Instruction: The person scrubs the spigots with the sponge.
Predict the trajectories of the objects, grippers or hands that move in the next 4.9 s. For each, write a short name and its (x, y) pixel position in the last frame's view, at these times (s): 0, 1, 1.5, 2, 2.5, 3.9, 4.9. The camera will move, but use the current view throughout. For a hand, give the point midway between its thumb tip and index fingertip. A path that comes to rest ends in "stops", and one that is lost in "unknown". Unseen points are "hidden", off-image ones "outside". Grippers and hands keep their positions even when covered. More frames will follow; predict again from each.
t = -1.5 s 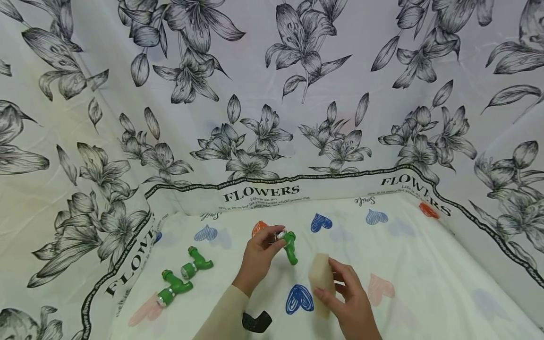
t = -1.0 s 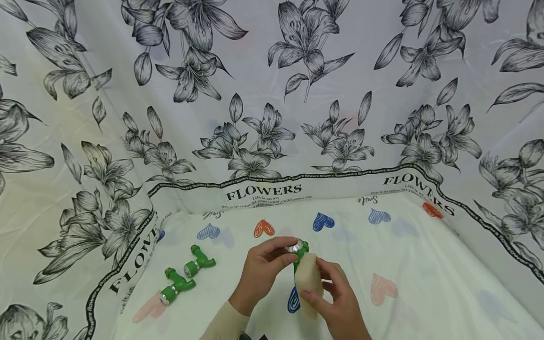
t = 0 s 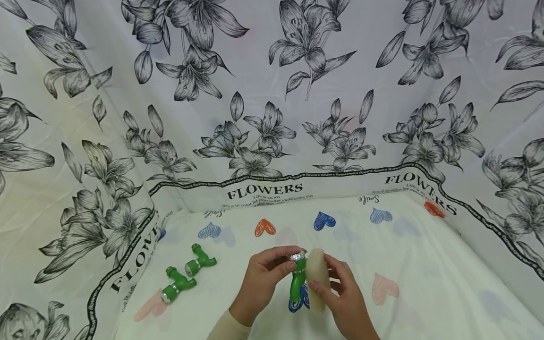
green spigot with chrome knob: (298, 274) (292, 271) (296, 271) (294, 270) (293, 262) (295, 273) (297, 266)
beige sponge: (317, 279) (306, 288) (312, 280) (311, 279) (302, 288) (311, 282) (313, 283)
left hand: (291, 258) (286, 253) (286, 256) (284, 256) (282, 255) (284, 260) (281, 262)
right hand: (311, 268) (299, 280) (305, 271) (306, 269) (295, 280) (304, 273) (309, 274)

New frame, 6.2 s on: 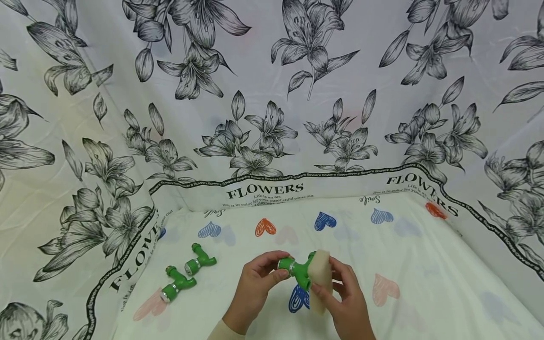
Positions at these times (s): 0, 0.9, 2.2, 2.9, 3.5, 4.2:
beige sponge: (320, 280) (311, 288) (313, 279) (309, 282) (313, 278) (325, 273)
left hand: (281, 264) (279, 263) (279, 265) (292, 279) (296, 286) (297, 289)
right hand: (314, 270) (303, 280) (307, 271) (304, 276) (307, 272) (318, 265)

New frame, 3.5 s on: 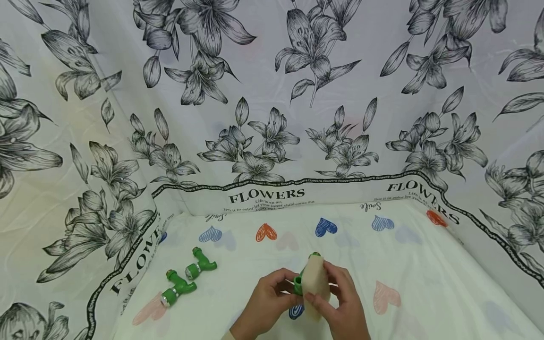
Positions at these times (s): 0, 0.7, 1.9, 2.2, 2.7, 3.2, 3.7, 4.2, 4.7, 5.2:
green spigot with chrome knob: (299, 281) (305, 280) (300, 262) (300, 264) (301, 279) (304, 279) (298, 268) (292, 264) (297, 269) (299, 270)
beige sponge: (314, 282) (327, 278) (305, 291) (307, 290) (319, 281) (326, 278) (309, 289) (303, 295) (314, 293) (315, 288)
left hand: (298, 291) (298, 294) (291, 285) (291, 286) (296, 290) (297, 292) (293, 284) (288, 276) (290, 279) (292, 281)
right hand: (308, 276) (320, 269) (298, 286) (300, 284) (312, 273) (321, 268) (304, 280) (295, 290) (305, 278) (306, 280)

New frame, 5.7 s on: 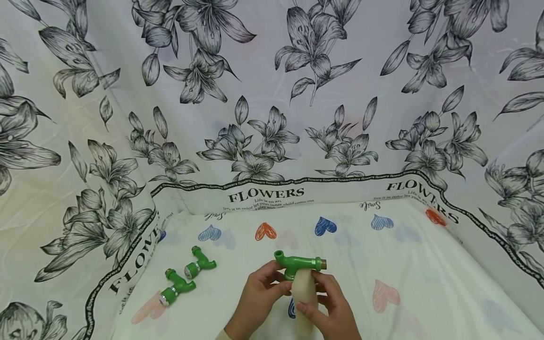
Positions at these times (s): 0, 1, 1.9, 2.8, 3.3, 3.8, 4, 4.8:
green spigot with chrome knob: (295, 265) (299, 271) (294, 265) (297, 273) (293, 269) (292, 255) (291, 256) (282, 265)
beige sponge: (304, 297) (311, 293) (304, 297) (315, 288) (310, 293) (307, 294) (306, 292) (304, 285)
left hand: (287, 275) (289, 281) (289, 273) (295, 281) (290, 277) (282, 271) (279, 264) (276, 263)
right hand: (297, 287) (305, 278) (298, 289) (309, 276) (304, 280) (300, 284) stops

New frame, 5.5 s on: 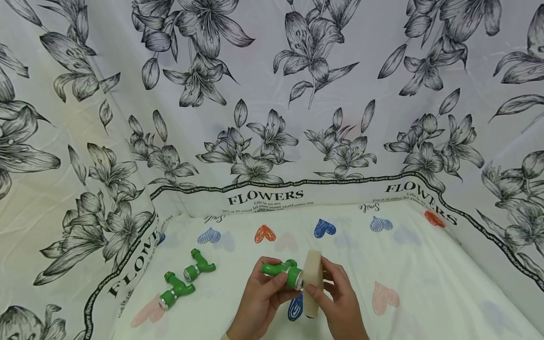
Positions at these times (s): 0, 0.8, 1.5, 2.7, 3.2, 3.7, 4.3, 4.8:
green spigot with chrome knob: (286, 271) (280, 267) (280, 269) (285, 271) (281, 270) (281, 269) (278, 271) (243, 250)
beige sponge: (312, 280) (301, 291) (304, 289) (309, 287) (305, 291) (306, 287) (303, 292) (309, 291)
left hand: (276, 269) (273, 265) (274, 267) (277, 270) (275, 268) (276, 269) (273, 268) (242, 250)
right hand: (308, 271) (296, 284) (296, 283) (303, 279) (298, 283) (300, 281) (297, 282) (303, 285)

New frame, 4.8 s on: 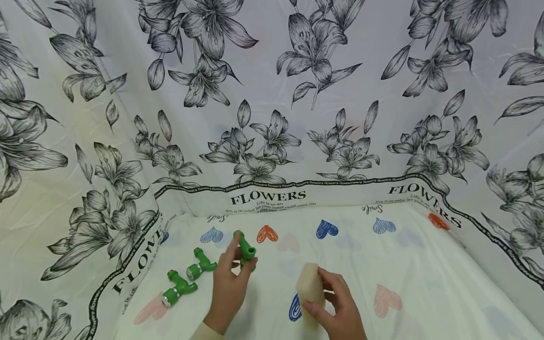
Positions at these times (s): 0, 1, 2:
green spigot with chrome knob: (245, 249) (215, 287) (220, 293)
beige sponge: (310, 291) (328, 281) (291, 306)
left hand: (244, 250) (213, 296) (228, 282)
right hand: (304, 285) (323, 273) (284, 302)

